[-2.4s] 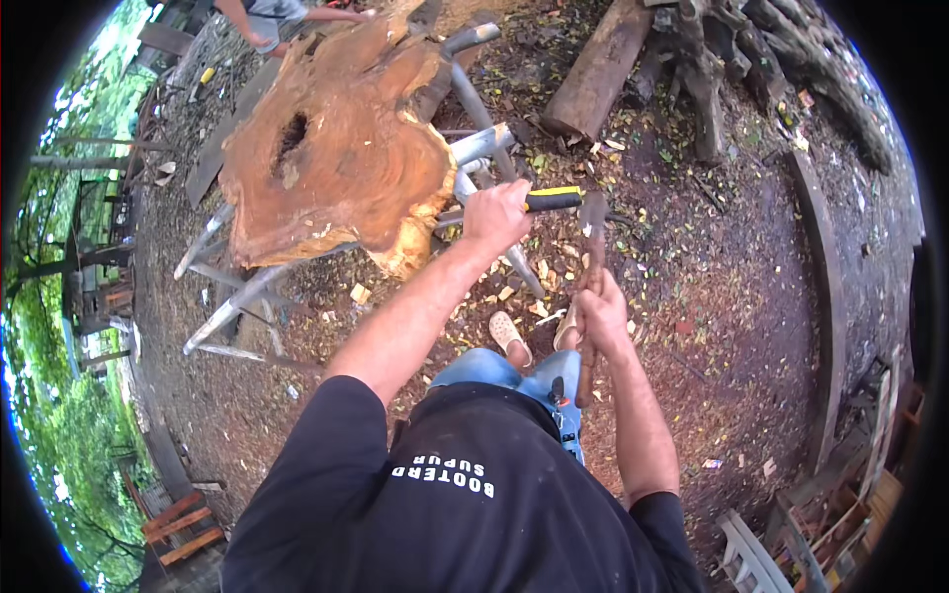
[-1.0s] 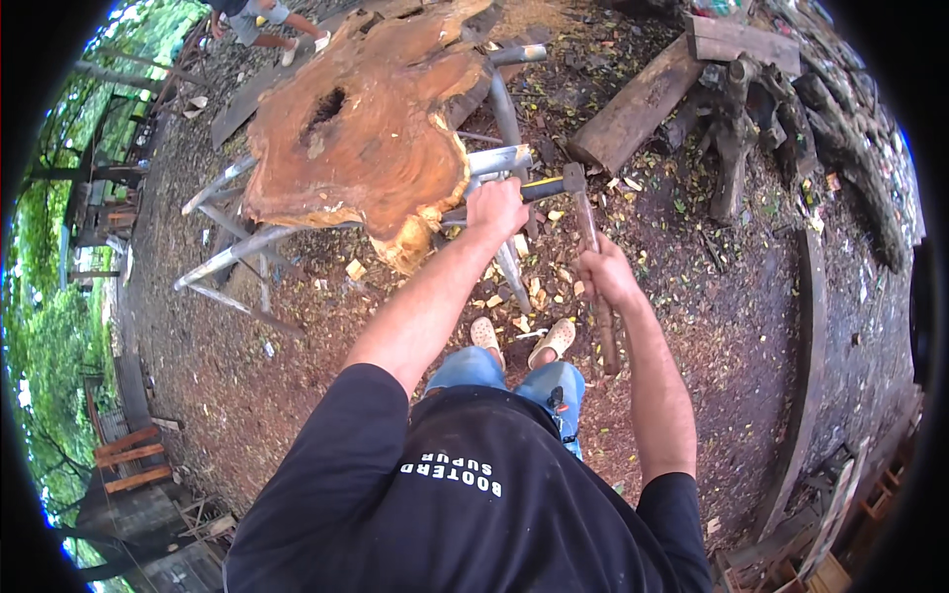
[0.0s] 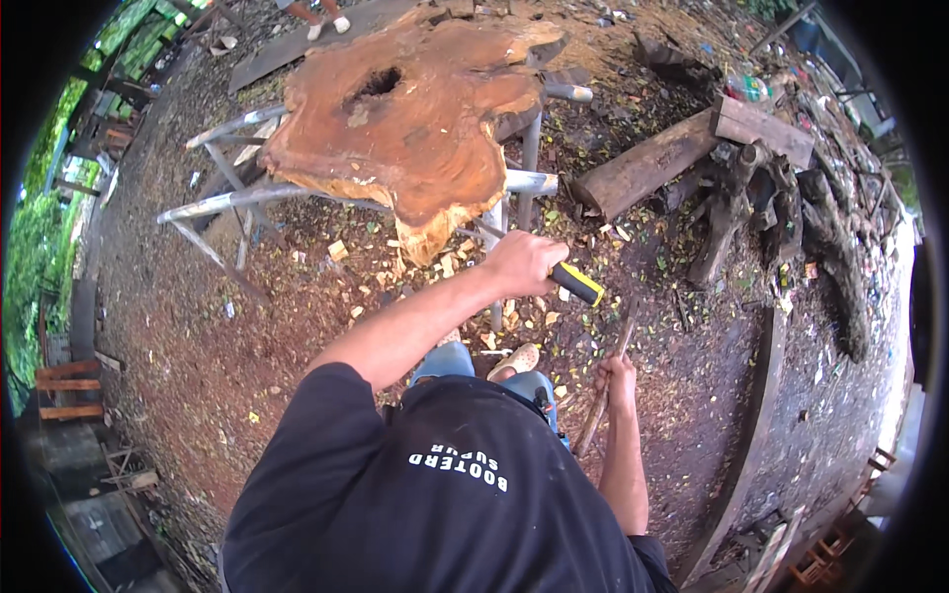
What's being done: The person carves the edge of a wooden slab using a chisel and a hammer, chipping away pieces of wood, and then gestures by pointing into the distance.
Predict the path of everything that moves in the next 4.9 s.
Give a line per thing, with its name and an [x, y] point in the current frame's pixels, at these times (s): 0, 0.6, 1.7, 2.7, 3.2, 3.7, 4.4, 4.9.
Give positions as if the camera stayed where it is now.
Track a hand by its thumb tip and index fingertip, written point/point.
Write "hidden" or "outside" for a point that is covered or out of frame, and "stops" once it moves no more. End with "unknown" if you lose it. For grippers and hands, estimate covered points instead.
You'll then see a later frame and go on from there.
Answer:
chisel with yellow and black handle: [543, 264] [529, 266] [533, 251] [533, 226] [534, 216] [528, 203] [525, 273] [530, 263]
claw hammer with wooden handle: [608, 382] [621, 375] [586, 372] [602, 331] [605, 306] [601, 351] [575, 385] [545, 359]
left hand: [547, 270]/[548, 259] [534, 270]/[535, 257] [546, 257]/[543, 250] [551, 235]/[551, 220] [552, 224]/[550, 205] [560, 215]/[547, 198] [541, 278]/[533, 269] [544, 267]/[540, 261]
right hand: [608, 355]/[607, 351] [615, 362]/[624, 353] [585, 359]/[594, 353] [594, 325]/[597, 314] [602, 292]/[609, 284] [598, 336]/[599, 334] [571, 374]/[574, 368] [534, 356]/[540, 348]

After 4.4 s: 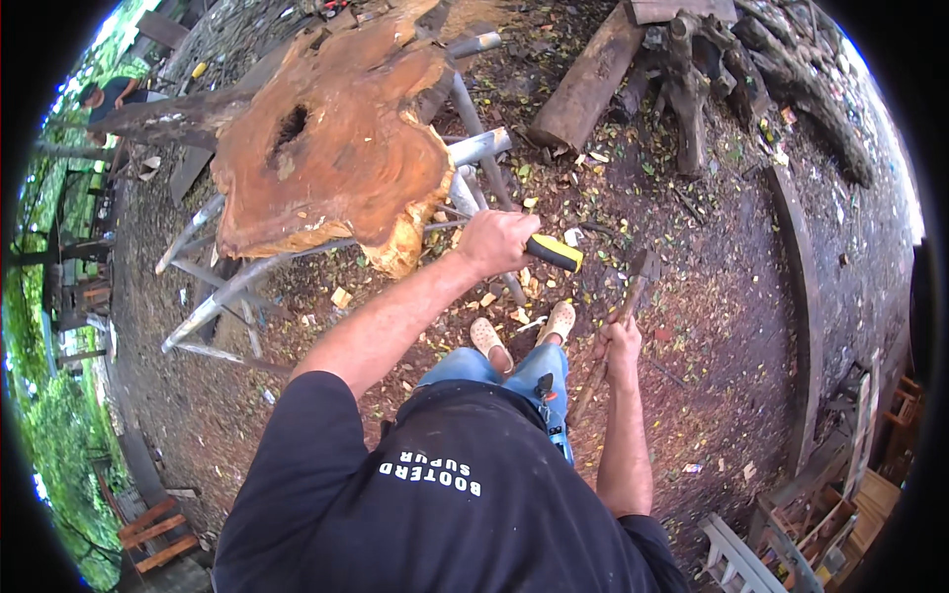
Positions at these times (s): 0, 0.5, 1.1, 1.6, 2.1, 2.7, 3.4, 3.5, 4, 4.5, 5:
chisel with yellow and black handle: [517, 239] [519, 226] [521, 216] [516, 206] [501, 196] [511, 240] [514, 226] [512, 228] [508, 219] [507, 209] [501, 199]
claw hammer with wooden handle: [618, 329] [577, 317] [613, 309] [574, 295] [573, 287] [609, 312] [607, 326] [570, 315] [606, 313] [607, 306] [576, 281]
left hand: [536, 237]/[524, 231] [534, 225]/[528, 220] [533, 216]/[528, 210] [532, 206]/[528, 196] [524, 192]/[510, 187] [524, 241]/[519, 232] [527, 225]/[523, 219] [526, 227]/[522, 221] [517, 220]/[518, 211] [527, 210]/[517, 202] [521, 197]/[513, 191]
right hand: [610, 320]/[611, 312] [564, 318]/[568, 307] [609, 296]/[615, 291] [559, 295]/[559, 286] [562, 292]/[561, 283] [600, 302]/[606, 292] [586, 310]/[589, 303] [561, 315]/[565, 306] [601, 299]/[604, 290] [604, 292]/[611, 284] [564, 283]/[566, 272]

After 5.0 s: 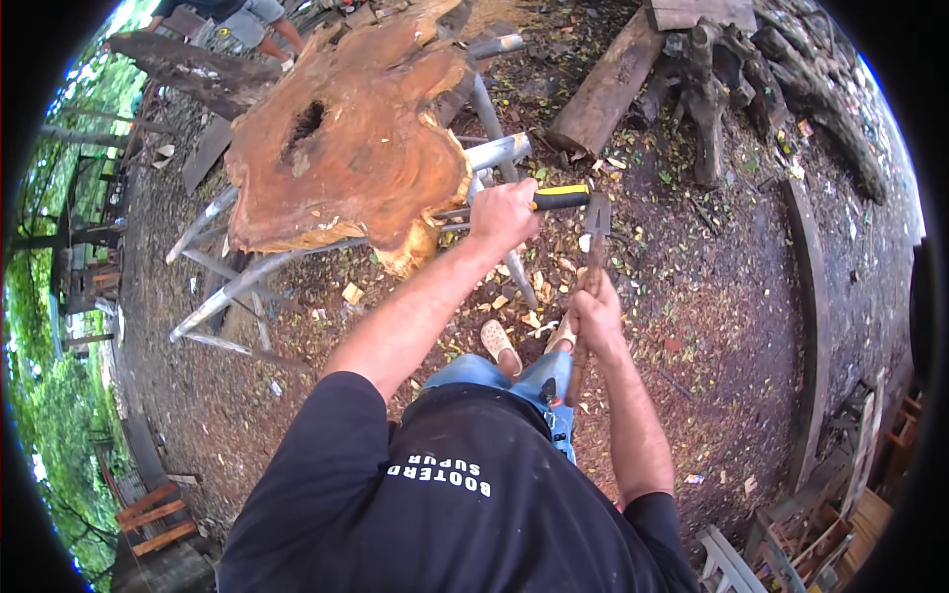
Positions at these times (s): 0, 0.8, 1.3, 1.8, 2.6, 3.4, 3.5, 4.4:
chisel with yellow and black handle: [517, 205] [486, 152] [520, 250] [413, 210] [369, 179] [357, 196] [354, 199] [369, 189]
claw hammer with wooden handle: [590, 291] [632, 310] [637, 362] [637, 348] [654, 286] [643, 214] [642, 211] [566, 128]
left hand: [538, 204]/[530, 197] [516, 118]/[509, 146] [543, 264]/[537, 233] [448, 194]/[451, 191] [390, 183]/[357, 168] [377, 203]/[363, 204] [376, 202]/[363, 203] [388, 193]/[368, 194]
right hand: [577, 292]/[580, 281] [623, 299]/[625, 293] [632, 336]/[631, 331] [628, 333]/[628, 325] [640, 283]/[639, 272] [633, 221]/[627, 211] [632, 219]/[626, 210] [559, 156]/[554, 128]

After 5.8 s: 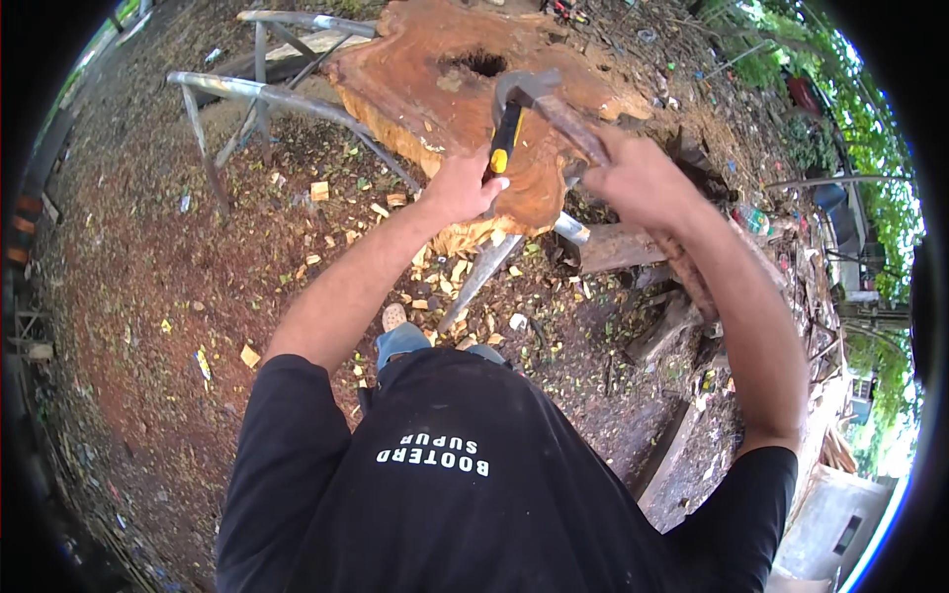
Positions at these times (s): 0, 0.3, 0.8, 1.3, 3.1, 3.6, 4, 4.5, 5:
chisel with yellow and black handle: [500, 157] [497, 156] [500, 155] [505, 159] [509, 174] [509, 175] [510, 179] [506, 183] [495, 191]
claw hammer with wooden handle: [615, 166] [668, 93] [677, 93] [616, 161] [593, 198] [595, 205] [591, 207] stops
left hand: [504, 176]/[490, 161] [500, 176]/[486, 163] [524, 151]/[514, 142] [524, 159]/[517, 156] [528, 178]/[517, 166] [527, 178]/[518, 166] [525, 180]/[516, 164] [523, 188]/[515, 171] [514, 195]/[507, 180]
right hand: [595, 161]/[600, 149] [643, 83]/[643, 78] [637, 67]/[646, 56] [595, 144]/[607, 126] [605, 176]/[612, 157] [590, 188]/[605, 173] [584, 187]/[602, 175] [584, 205]/[593, 190] [576, 211]/[592, 202]

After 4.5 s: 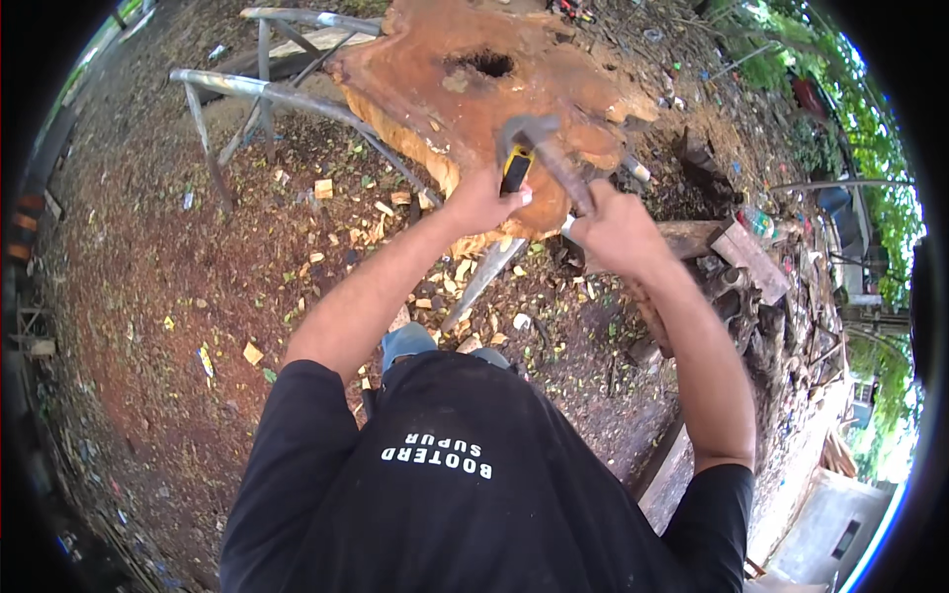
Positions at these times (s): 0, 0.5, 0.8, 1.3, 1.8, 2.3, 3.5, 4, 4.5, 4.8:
chisel with yellow and black handle: [509, 187] [498, 195] [548, 349] [463, 226] [466, 313] [525, 165] [559, 263] [559, 256] [559, 246] [559, 233]
claw hammer with wooden handle: [593, 215] [591, 216] [630, 272] [617, 355] [593, 371] [600, 371] [590, 407] [606, 406] [623, 366] [612, 343]
left hand: [525, 192]/[517, 175] [516, 198]/[509, 183] [545, 338]/[561, 335] [490, 232]/[490, 214] [474, 299]/[483, 295] [570, 142]/[550, 150] [587, 292]/[588, 262] [587, 277]/[587, 253] [590, 263]/[587, 240] [596, 247]/[591, 224]
right hand: [588, 211]/[597, 195] [580, 217]/[596, 207] [615, 269]/[618, 259] [608, 346]/[610, 341] [585, 363]/[586, 357] [591, 361]/[594, 357] [579, 396]/[583, 391] [589, 400]/[598, 391] [597, 372]/[611, 361] [598, 355]/[613, 346]

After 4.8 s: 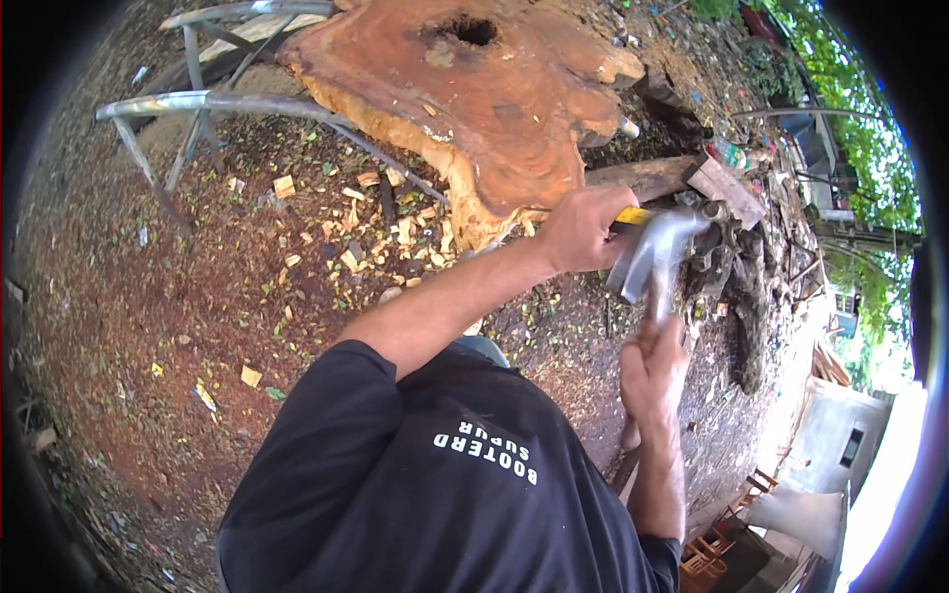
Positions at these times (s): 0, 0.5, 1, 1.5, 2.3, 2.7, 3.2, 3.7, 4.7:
chisel with yellow and black handle: [596, 221] [588, 207] [584, 203] [582, 201] [583, 199] [591, 320] [597, 272] [565, 265] [569, 259]
claw hammer with wooden handle: [655, 323] [662, 299] [672, 284] [705, 286] [682, 281] [693, 338] [650, 378] [600, 386] [591, 377]
left hand: [634, 233]/[629, 211] [640, 206]/[631, 190] [631, 202]/[622, 185] [629, 197]/[616, 183] [627, 198]/[619, 187] [610, 338]/[612, 317] [626, 304]/[647, 290] [582, 291]/[598, 279] [586, 276]/[599, 268]
right hand: [644, 335]/[656, 326] [662, 307]/[670, 294] [663, 296]/[670, 286] [689, 289]/[696, 275] [667, 293]/[675, 289] [677, 326]/[684, 317] [643, 368]/[648, 359] [597, 377]/[602, 368] [580, 356]/[588, 351]

